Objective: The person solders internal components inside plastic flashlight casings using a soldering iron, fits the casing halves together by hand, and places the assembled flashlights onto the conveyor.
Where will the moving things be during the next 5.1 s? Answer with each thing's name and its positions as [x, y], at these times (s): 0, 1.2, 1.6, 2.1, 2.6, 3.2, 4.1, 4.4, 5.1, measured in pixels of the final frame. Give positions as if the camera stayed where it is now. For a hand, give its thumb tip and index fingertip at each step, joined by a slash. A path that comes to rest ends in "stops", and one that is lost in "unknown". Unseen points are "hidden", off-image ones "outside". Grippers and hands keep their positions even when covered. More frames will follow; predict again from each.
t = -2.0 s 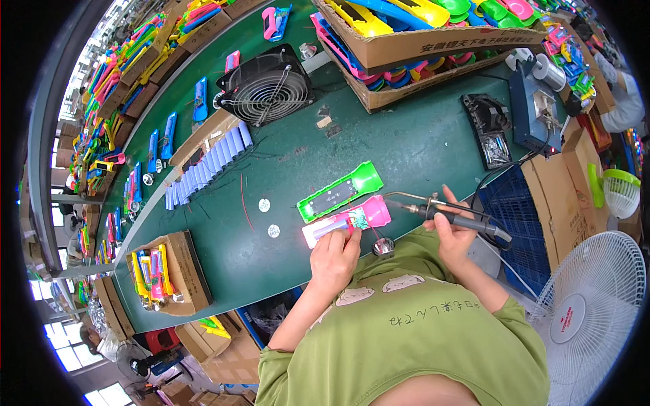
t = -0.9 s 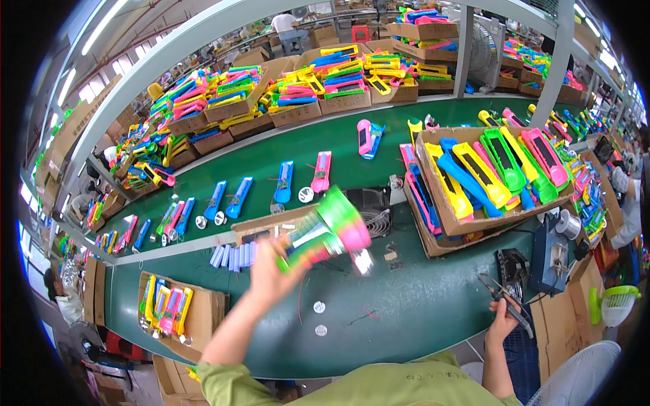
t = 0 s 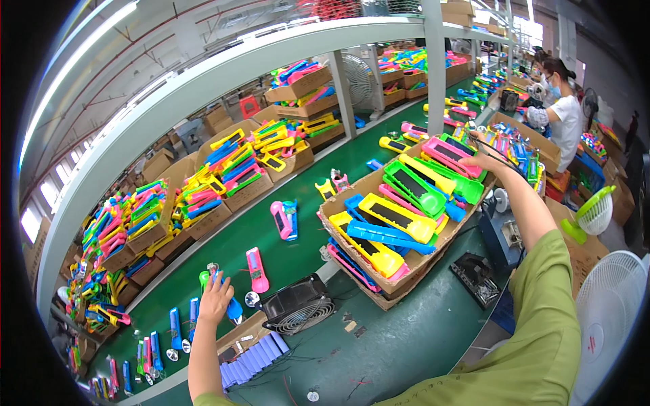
soldering iron: [490, 150] hidden [415, 341] [431, 358] [423, 372] [427, 376] [422, 364] [424, 365] [427, 372]
blue casing half with battery: [232, 304] outside outside outside outside outside stops
pink casing cover: [452, 157] [430, 233] [393, 359] [391, 366] [387, 382] [392, 390] [385, 391] [386, 391] [395, 392]
green casing cover: hidden [449, 209] [390, 346] [395, 355] stops
left hand: [227, 296]/[228, 290] [385, 404]/[383, 399] outside/[388, 399] outside/[395, 401] outside/[395, 402] [362, 401]/[360, 399] [363, 396]/[363, 395] stops
right hand: [460, 163]/[470, 129] [459, 227]/[453, 205] [415, 347]/[406, 336] [436, 357]/[426, 355] [427, 375]/[419, 372] [431, 381]/[422, 376] [407, 377]/[404, 371] [409, 377]/[405, 373] [426, 379]/[421, 369]

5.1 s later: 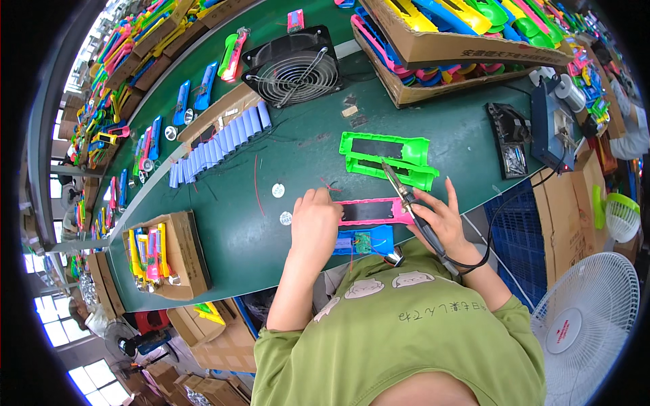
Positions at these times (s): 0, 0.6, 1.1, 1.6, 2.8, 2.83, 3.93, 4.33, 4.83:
soldering iron: [416, 215] [403, 218] [442, 201] [436, 201] [416, 214] [419, 218] [443, 235] stops
blue casing half with battery: [359, 242] [359, 242] [359, 242] [359, 242] [357, 226] stops
pink casing cover: [371, 211] [352, 214] [357, 195] stops
left hand: [335, 215]/[336, 212] [365, 220]/[367, 216] [360, 215]/[362, 214] [360, 215]/[360, 214] [364, 234]/[367, 231] [365, 234]/[368, 231] [362, 235]/[360, 234] [361, 233]/[359, 231] [319, 266]/[325, 256]
right hand: [411, 225]/[412, 206] [403, 225]/[397, 210] [427, 208]/[425, 199] [420, 209]/[418, 200] [393, 235]/[401, 197] [398, 237]/[406, 203] [424, 236]/[426, 223] [429, 236]/[432, 223] [428, 237]/[431, 222]

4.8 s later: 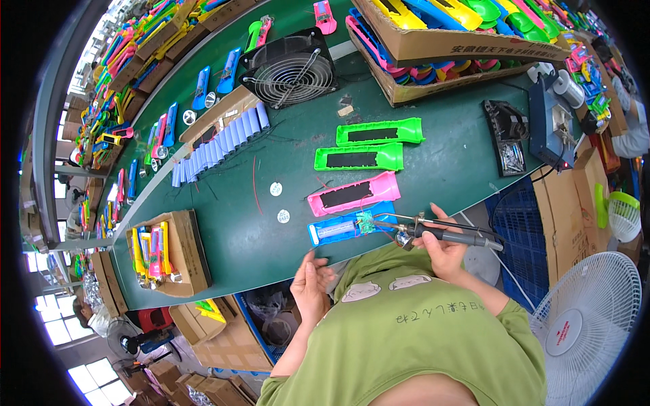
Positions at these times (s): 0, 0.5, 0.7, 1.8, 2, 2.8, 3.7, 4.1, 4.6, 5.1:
soldering iron: [442, 234] [441, 241] [441, 242] [452, 229] [447, 234] [439, 235] [416, 183] [406, 179] [414, 184] [397, 183]
blue casing half with battery: [351, 224] [353, 224] [353, 224] [352, 223] [352, 222] hidden [353, 222] [376, 234] [261, 121] [250, 45]
pink casing cover: [352, 194] [352, 194] [352, 194] [352, 194] [352, 194] [352, 194] [350, 190] [358, 220] [241, 116] [241, 47]
left hand: [317, 263]/[322, 254] [356, 240]/[357, 233] [358, 241]/[363, 234] stops
right hand: [424, 235]/[427, 220] [423, 242]/[426, 230] [422, 243]/[426, 231] [435, 229]/[438, 217] [427, 234]/[430, 223] [419, 235]/[419, 226] [412, 185]/[409, 171] [407, 190]/[398, 166] [409, 186]/[401, 169] [409, 198]/[396, 184]

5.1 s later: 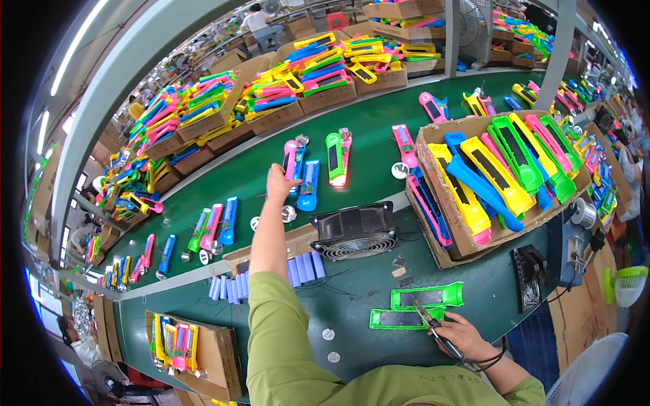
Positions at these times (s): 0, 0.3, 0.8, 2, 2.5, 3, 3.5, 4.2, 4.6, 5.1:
soldering iron: [435, 329] [440, 334] [436, 331] [462, 326] [461, 349] [446, 349] [449, 351] [474, 343] [477, 329] [473, 334]
blue casing half with battery: [299, 162] [303, 161] [306, 163] [397, 365] [394, 364] [393, 366] [398, 369] [398, 369] [407, 362] [285, 161]
pink casing cover: [289, 162] [294, 159] [297, 154] [394, 351] [401, 343] [401, 343] [403, 347] [399, 348] [398, 349] [274, 158]
left hand: [296, 179]/[279, 171] [284, 169]/[283, 161] [303, 168]/[287, 161] [365, 373]/[382, 336] [362, 329]/[361, 320] [372, 374]/[364, 375] [372, 347]/[374, 343] [356, 352]/[362, 343] [371, 359]/[357, 356] [281, 177]/[265, 175]
right hand: [443, 339]/[435, 331] [441, 342]/[438, 331] [441, 340]/[434, 331] [466, 325]/[461, 321] [450, 350]/[457, 342] [435, 355]/[439, 340] [435, 354]/[439, 338] [460, 342]/[469, 332] [469, 329]/[475, 321] [465, 335]/[471, 325]

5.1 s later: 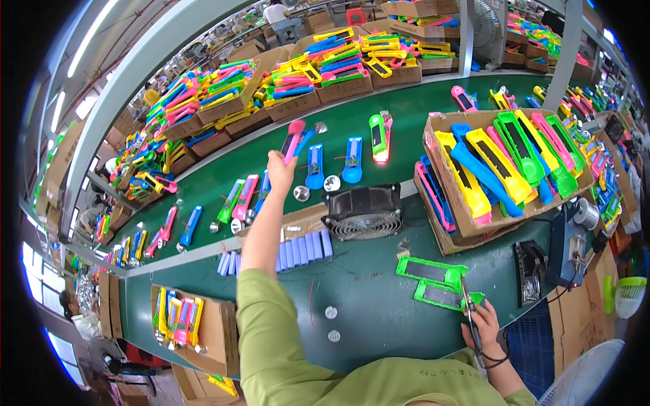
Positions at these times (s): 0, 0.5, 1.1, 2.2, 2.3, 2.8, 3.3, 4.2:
soldering iron: [472, 323] [474, 325] [474, 315] [453, 333] [451, 326] [438, 324] [457, 332] [455, 334]
blue casing half with battery: [302, 145] [327, 150] stops
pink casing cover: [291, 141] [313, 152] stops
green casing cover: [447, 297] [447, 297] [448, 298] [405, 334] [405, 334] [401, 334] [410, 335] [426, 345]
blue casing half with battery: [315, 165] [326, 167] [389, 347] [396, 356] stops
left hand: [297, 161]/[281, 158] [323, 166]/[329, 160] [388, 356]/[398, 331] [374, 327]/[375, 327] [377, 328]/[376, 328] [377, 327]/[377, 327] [373, 324]/[373, 324] [403, 356]/[409, 349]
right hand: [464, 324]/[470, 314] [469, 324]/[473, 314] [470, 313]/[472, 303] [431, 339]/[436, 329] [434, 329]/[434, 322] [423, 328]/[423, 320] [441, 334]/[443, 325] [440, 344]/[451, 322]

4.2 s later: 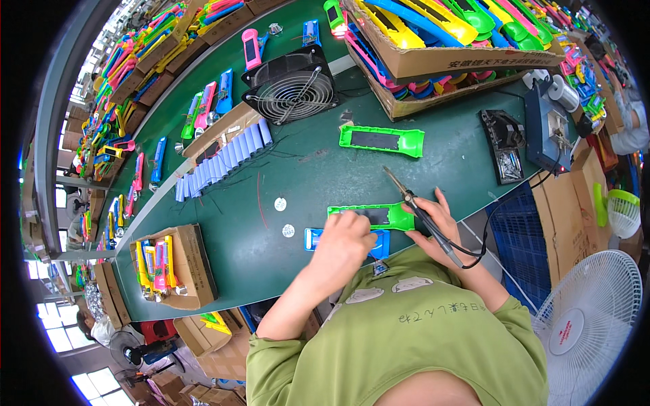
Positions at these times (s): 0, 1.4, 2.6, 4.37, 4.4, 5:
soldering iron: [425, 217] [432, 209] [406, 211] [420, 215] [415, 214] [408, 212]
green casing cover: [372, 217] [366, 197] stops
blue casing half with battery: [347, 242] [347, 242] [356, 228] stops
right hand: [410, 232]/[416, 201] [420, 213]/[419, 206] [394, 236]/[391, 191] [402, 231]/[408, 197] [399, 234]/[404, 198] [392, 239]/[397, 194]

